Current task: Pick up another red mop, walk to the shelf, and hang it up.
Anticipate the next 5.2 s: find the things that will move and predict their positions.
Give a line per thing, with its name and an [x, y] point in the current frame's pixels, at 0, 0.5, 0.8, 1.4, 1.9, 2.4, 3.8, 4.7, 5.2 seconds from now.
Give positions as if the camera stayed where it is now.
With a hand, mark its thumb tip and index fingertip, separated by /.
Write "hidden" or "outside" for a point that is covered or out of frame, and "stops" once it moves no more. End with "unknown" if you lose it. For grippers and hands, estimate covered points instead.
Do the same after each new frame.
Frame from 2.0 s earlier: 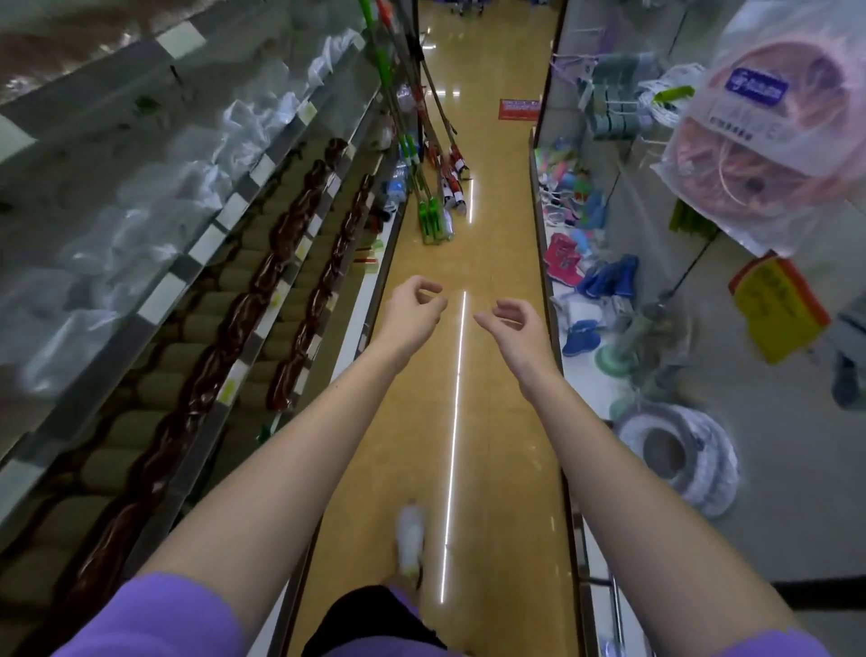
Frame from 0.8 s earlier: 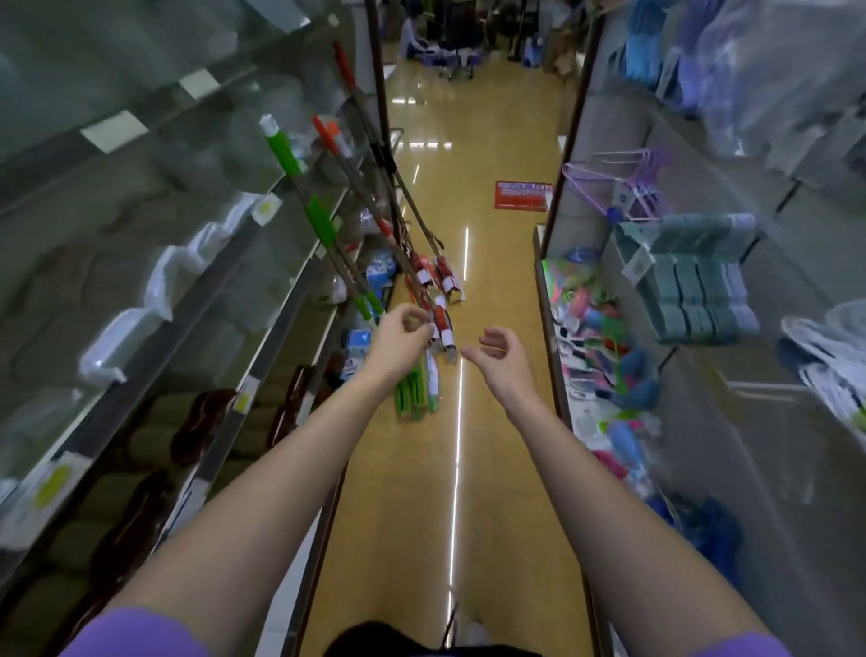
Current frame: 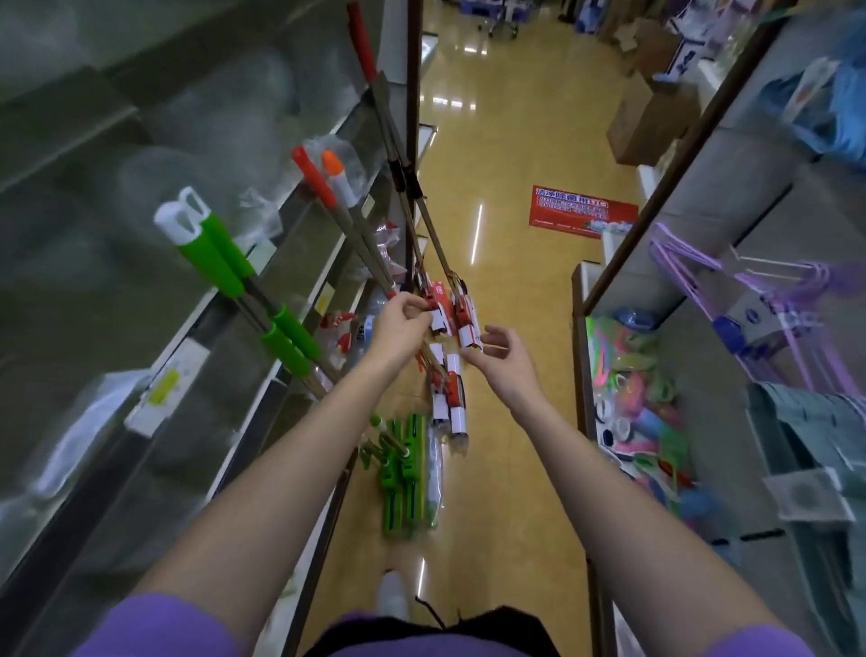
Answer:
red mop with red collar and narrow white head: [392, 294] [392, 294] [392, 294] [416, 322] [442, 320] [449, 440] outside hidden hidden
left hand: [429, 312]/[430, 305] [380, 248]/[376, 243] [342, 212]/[318, 219] [386, 224]/[384, 226] [417, 175]/[433, 201] [432, 292]/[469, 322] unknown
right hand: [460, 346]/[484, 326] [401, 252]/[409, 240] [374, 243]/[371, 236] [386, 269]/[386, 267] [428, 255]/[431, 253] [464, 401]/[476, 382] unknown

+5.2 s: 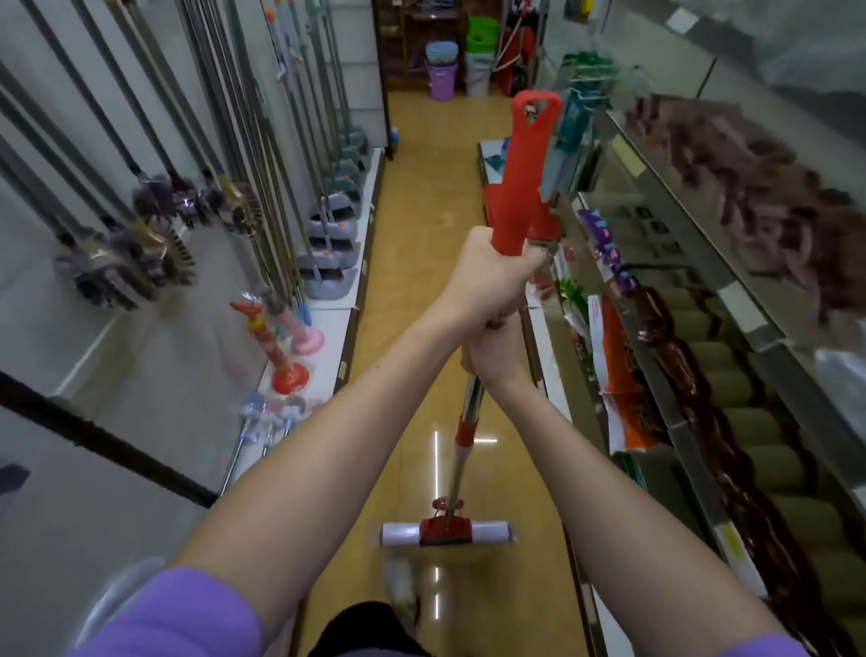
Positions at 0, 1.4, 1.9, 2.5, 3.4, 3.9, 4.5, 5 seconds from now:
red mop with red collar and narrow white head: [465, 431] [412, 89] [409, 54] [432, 31] outside outside outside outside
left hand: [528, 267]/[506, 267] [438, 25]/[428, 17] outside outside outside outside outside outside
right hand: [470, 326]/[473, 333] [419, 62]/[419, 61] [418, 31]/[417, 28] [448, 13]/[446, 10] outside outside outside outside

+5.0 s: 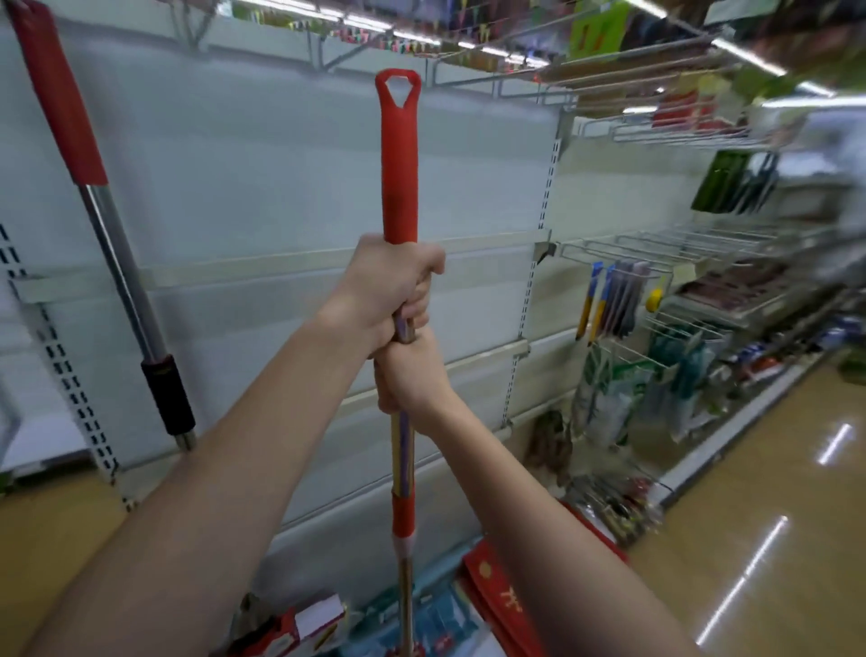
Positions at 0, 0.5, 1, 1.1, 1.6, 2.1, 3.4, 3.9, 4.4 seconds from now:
red mop with red collar and narrow white head: [403, 515] [370, 555] [230, 572] [197, 571] [104, 558] [121, 538] [150, 441] [158, 442] [167, 435]
left hand: [438, 273]/[411, 272] [409, 277]/[379, 279] [247, 257]/[190, 256] [220, 258]/[155, 254] [110, 213]/[40, 205] [125, 200]/[89, 185] [130, 178]/[112, 185] [119, 181]/[119, 198] [130, 207]/[68, 153]
right hand: [375, 362]/[387, 359] [349, 381]/[359, 380] [213, 376]/[171, 392] [170, 381]/[139, 393] [97, 355]/[52, 349] [81, 327]/[41, 329] [94, 280]/[95, 293] [95, 260]/[96, 272] [135, 256]/[120, 270]

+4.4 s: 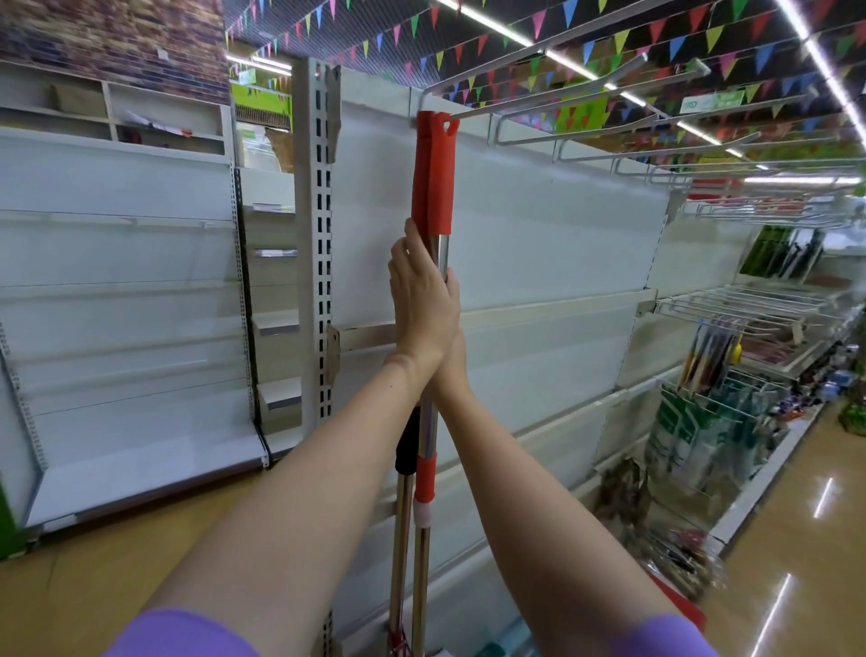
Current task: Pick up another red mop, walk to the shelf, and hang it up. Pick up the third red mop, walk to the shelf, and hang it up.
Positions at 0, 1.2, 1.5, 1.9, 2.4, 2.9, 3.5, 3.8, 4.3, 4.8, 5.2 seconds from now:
left hand: [445, 269]/[408, 223] [593, 412]/[593, 400] [752, 480]/[753, 469] outside outside outside outside outside outside outside outside
right hand: [431, 310]/[415, 321] [596, 441]/[605, 439] [775, 495]/[800, 494] outside outside outside outside outside outside outside outside

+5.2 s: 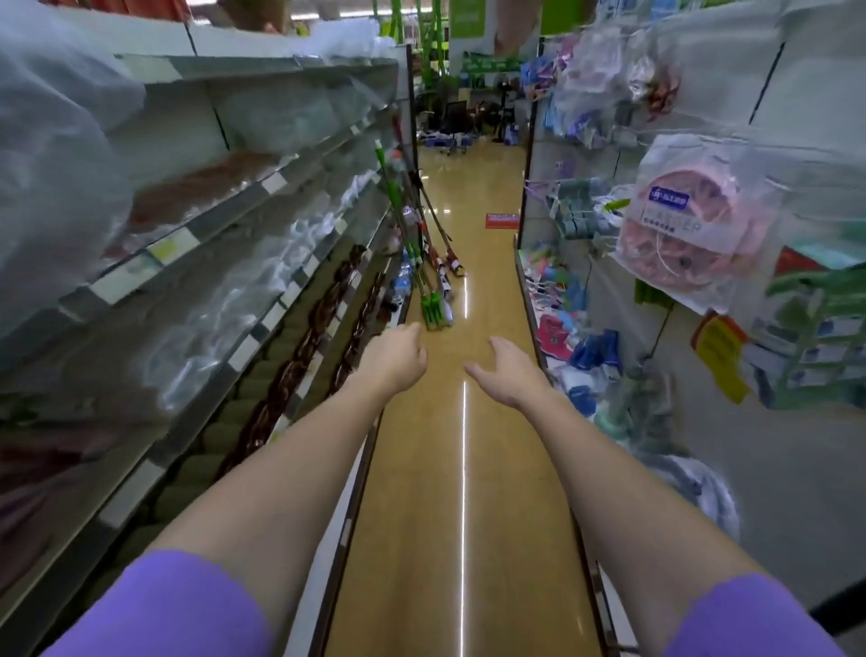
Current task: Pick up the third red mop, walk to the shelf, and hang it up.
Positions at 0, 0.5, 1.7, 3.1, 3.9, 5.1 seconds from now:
red mop with black grip and wide sponge head: [414, 179] [414, 179] [414, 179] [414, 179] [414, 179] [440, 175]
left hand: [421, 345]/[416, 334] [415, 244]/[415, 241] [460, 181]/[458, 180] [444, 148]/[441, 147] [412, 156]/[409, 157] [429, 144]/[434, 141]
right hand: [466, 361]/[493, 334] [444, 250]/[458, 237] [471, 181]/[479, 178] [453, 149]/[454, 148] [420, 155]/[418, 153] [441, 159]/[439, 162]

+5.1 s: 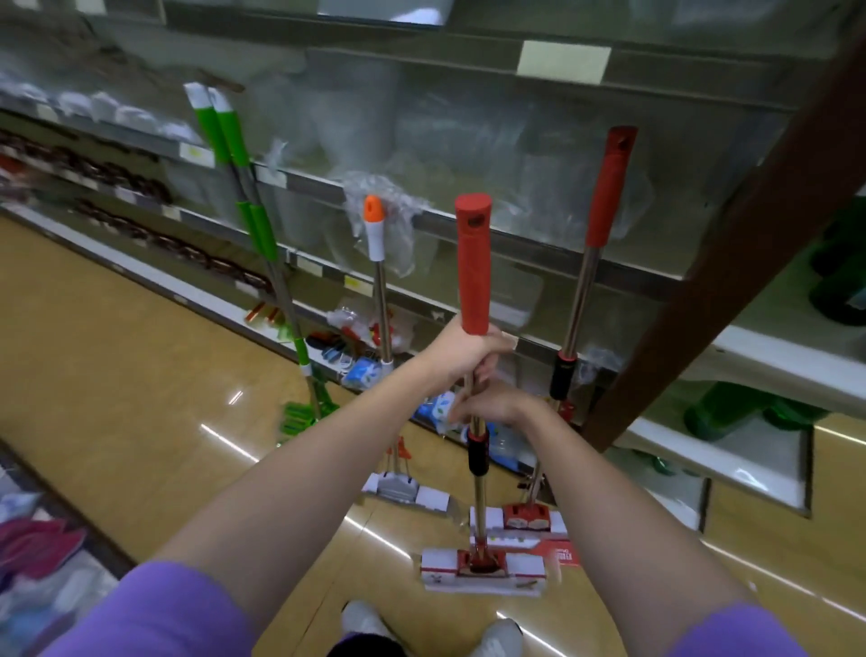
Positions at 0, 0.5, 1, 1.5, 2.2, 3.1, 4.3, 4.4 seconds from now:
red mop with black grip and wide sponge head: [478, 451] [345, 403] [175, 387] [80, 335] outside outside outside outside
left hand: [511, 349]/[484, 360] [326, 254]/[285, 255] [56, 229]/[12, 272] outside outside outside outside outside
right hand: [448, 419]/[453, 415] [292, 362]/[301, 362] [67, 346]/[69, 345] outside outside outside outside outside

